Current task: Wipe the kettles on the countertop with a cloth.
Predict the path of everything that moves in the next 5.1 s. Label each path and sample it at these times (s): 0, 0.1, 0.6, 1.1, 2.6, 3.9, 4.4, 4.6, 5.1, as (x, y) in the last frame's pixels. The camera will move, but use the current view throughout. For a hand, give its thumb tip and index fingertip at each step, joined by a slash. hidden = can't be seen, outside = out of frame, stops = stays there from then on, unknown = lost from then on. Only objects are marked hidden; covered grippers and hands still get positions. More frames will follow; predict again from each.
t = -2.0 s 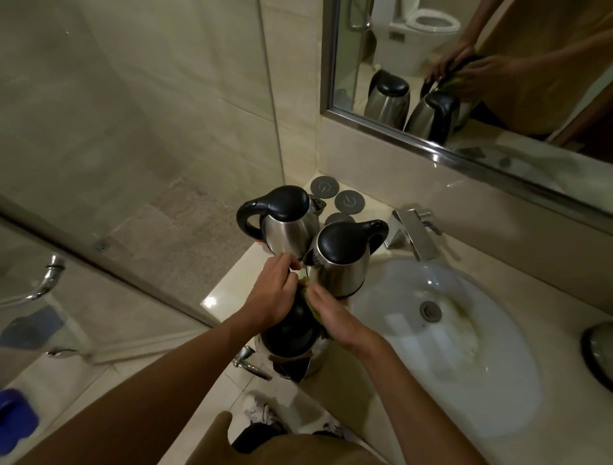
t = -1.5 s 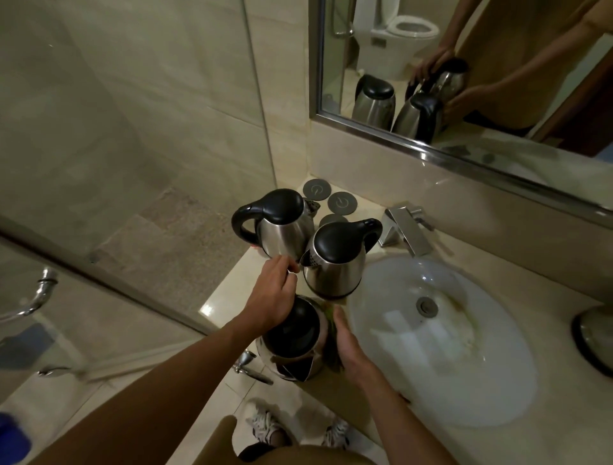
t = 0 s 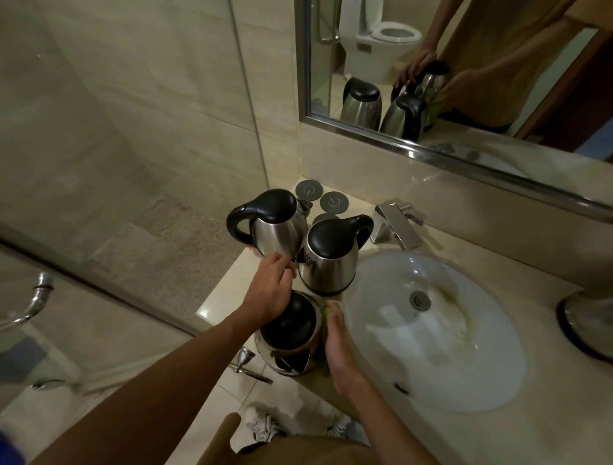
green cloth: (329, 316) (318, 293) (329, 310) (331, 315) (334, 310) (323, 313) (332, 321) (333, 326) (322, 301)
right hand: (331, 307)/(323, 297) (315, 297)/(306, 282) (329, 312)/(319, 297) (330, 302)/(316, 298) (346, 271)/(348, 305) (325, 297)/(319, 305) (326, 298)/(315, 301) (334, 309)/(322, 312) (321, 285)/(319, 289)

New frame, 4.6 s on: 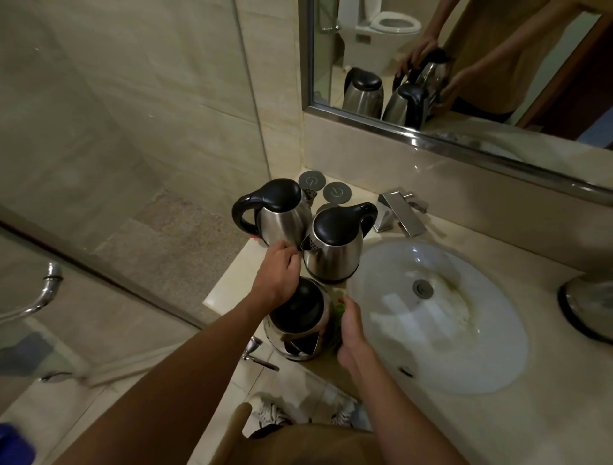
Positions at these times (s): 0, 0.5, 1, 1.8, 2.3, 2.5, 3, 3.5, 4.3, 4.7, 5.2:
shiny steel kettle with black lid: (299, 319) (299, 320) (298, 317) (265, 286) (259, 279) (249, 275) stops
steel kettle with black spout: (589, 307) (589, 307) (589, 307) (589, 307) (589, 307) (589, 307) (589, 307) (589, 307) (587, 317) (520, 315) (387, 300)
green cloth: (339, 313) (329, 287) (346, 325) (301, 285) (299, 272) (326, 273) (528, 334) outside outside outside (452, 342)
left hand: (297, 253)/(303, 267) (296, 253)/(302, 268) (291, 252)/(296, 268) (210, 244)/(204, 254) (229, 228)/(222, 236) (278, 219)/(271, 226) (466, 281)/(451, 280) outside outside/(606, 329) (542, 285)/(528, 309) (370, 275)/(366, 300)
right hand: (340, 296)/(328, 299) (327, 271)/(325, 276) (339, 289)/(335, 301) (301, 250)/(279, 264) (305, 237)/(284, 249) (334, 236)/(314, 255) (555, 283)/(523, 307) outside outside outside (453, 337)/(451, 328)

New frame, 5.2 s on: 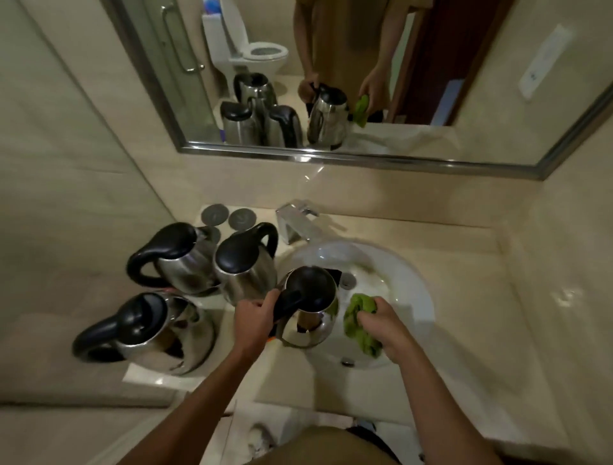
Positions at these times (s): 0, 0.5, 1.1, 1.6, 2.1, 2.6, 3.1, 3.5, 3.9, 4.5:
steel kettle with black spout: (308, 305) (261, 332) (262, 331) (265, 332) (265, 332) (264, 333) (264, 332) (265, 332) stops
green cloth: (360, 322) (299, 340) (298, 326) (284, 331) (285, 330) (283, 326) (280, 333) (279, 328) (275, 344) (284, 363)
left hand: (275, 290)/(278, 314) (214, 339)/(217, 360) (214, 341)/(216, 350) (254, 303)/(250, 295) (253, 302)/(248, 293) (254, 302)/(249, 293) (254, 301)/(249, 293) (252, 304)/(250, 297) stops
right hand: (359, 318)/(357, 310) (296, 323)/(300, 340) (302, 326)/(303, 331) (296, 309)/(290, 337) (290, 307)/(288, 304) (285, 301)/(271, 308) (284, 329)/(291, 317) (288, 321)/(287, 306) (271, 343)/(289, 329) (288, 349)/(272, 347)

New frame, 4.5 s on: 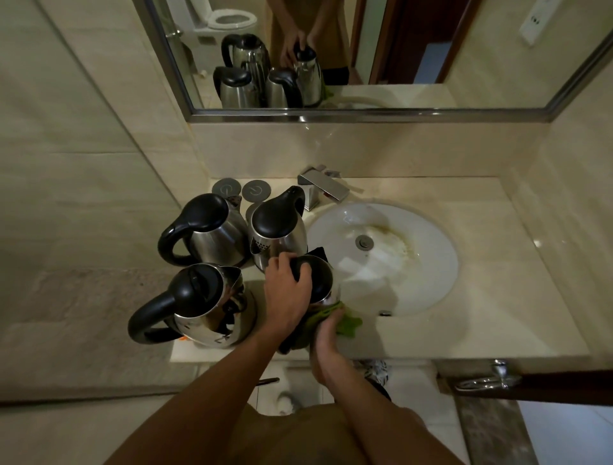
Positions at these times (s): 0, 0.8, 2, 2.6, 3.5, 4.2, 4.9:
green cloth: (335, 319) (348, 299) (339, 327) (338, 277) (338, 322) (338, 293) (336, 288)
left hand: (305, 263)/(300, 257) (304, 263)/(299, 258) (305, 263)/(298, 257) (311, 264)/(298, 257) (324, 287)/(309, 255) stops
right hand: (339, 305)/(318, 307) (329, 291)/(343, 276) (331, 307)/(310, 303) (338, 279)/(331, 271) (337, 283)/(319, 292) (337, 269)/(321, 273) (343, 276)/(331, 266)

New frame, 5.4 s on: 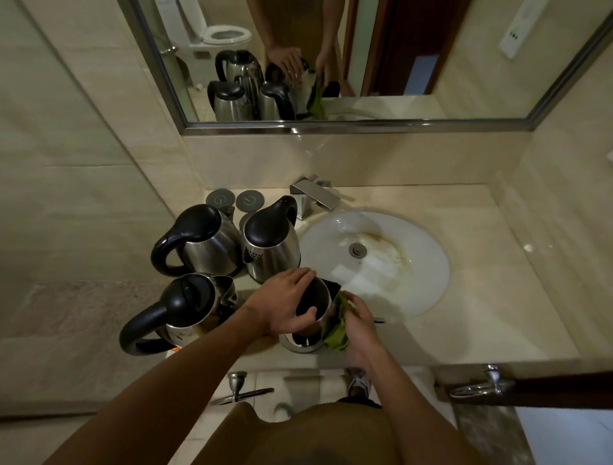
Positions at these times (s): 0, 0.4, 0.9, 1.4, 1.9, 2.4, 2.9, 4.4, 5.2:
steel kettle with black spout: (306, 313) (308, 314) (308, 315) (319, 316) (315, 316) (317, 315) (319, 314) (316, 322) (318, 327)
green cloth: (338, 324) (354, 309) (360, 305) (344, 294) (341, 310) (339, 304) (334, 296) (338, 286) (313, 282)
left hand: (318, 306)/(312, 270) (324, 308)/(323, 270) (330, 330)/(325, 270) (343, 308)/(324, 267) (290, 275)/(289, 274) (306, 277)/(307, 268) (310, 275)/(311, 270) (324, 278)/(317, 277) (312, 282)/(280, 263)
right hand: (344, 307)/(338, 294) (359, 296)/(358, 289) (376, 294)/(367, 280) (348, 280)/(337, 269) (338, 287)/(326, 281) (334, 282)/(321, 278) (329, 276)/(315, 281) (329, 285)/(314, 279) (325, 284)/(310, 285)

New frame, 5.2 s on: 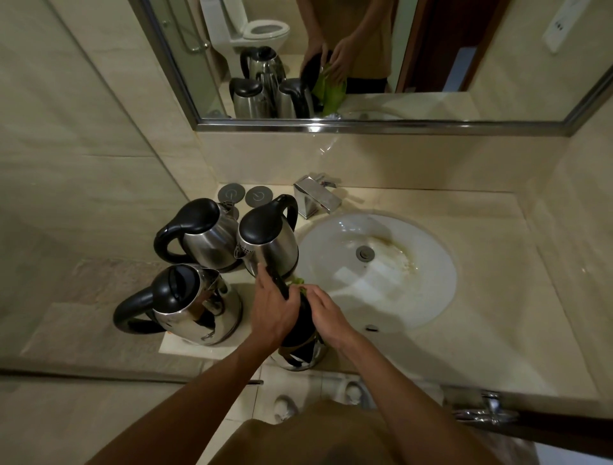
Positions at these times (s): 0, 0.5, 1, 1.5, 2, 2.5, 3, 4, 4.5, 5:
green cloth: (298, 284) (316, 309) (317, 318) (320, 317) (326, 317) (316, 317) (313, 316) (315, 297) (327, 315) (323, 321)
left hand: (296, 284)/(267, 262) (302, 281)/(290, 253) (292, 263)/(289, 252) (297, 265)/(288, 252) (297, 267)/(288, 252) (294, 265)/(288, 252) (292, 264)/(288, 253) (294, 264)/(289, 252) (291, 264)/(283, 248) (294, 265)/(288, 251)
right hand: (308, 286)/(295, 286) (314, 287)/(295, 294) (305, 283)/(288, 286) (297, 278)/(289, 282) (300, 279)/(291, 293) (305, 284)/(291, 281) (301, 275)/(286, 276) (316, 293)/(296, 308) (304, 284)/(300, 297) (315, 288)/(303, 301)

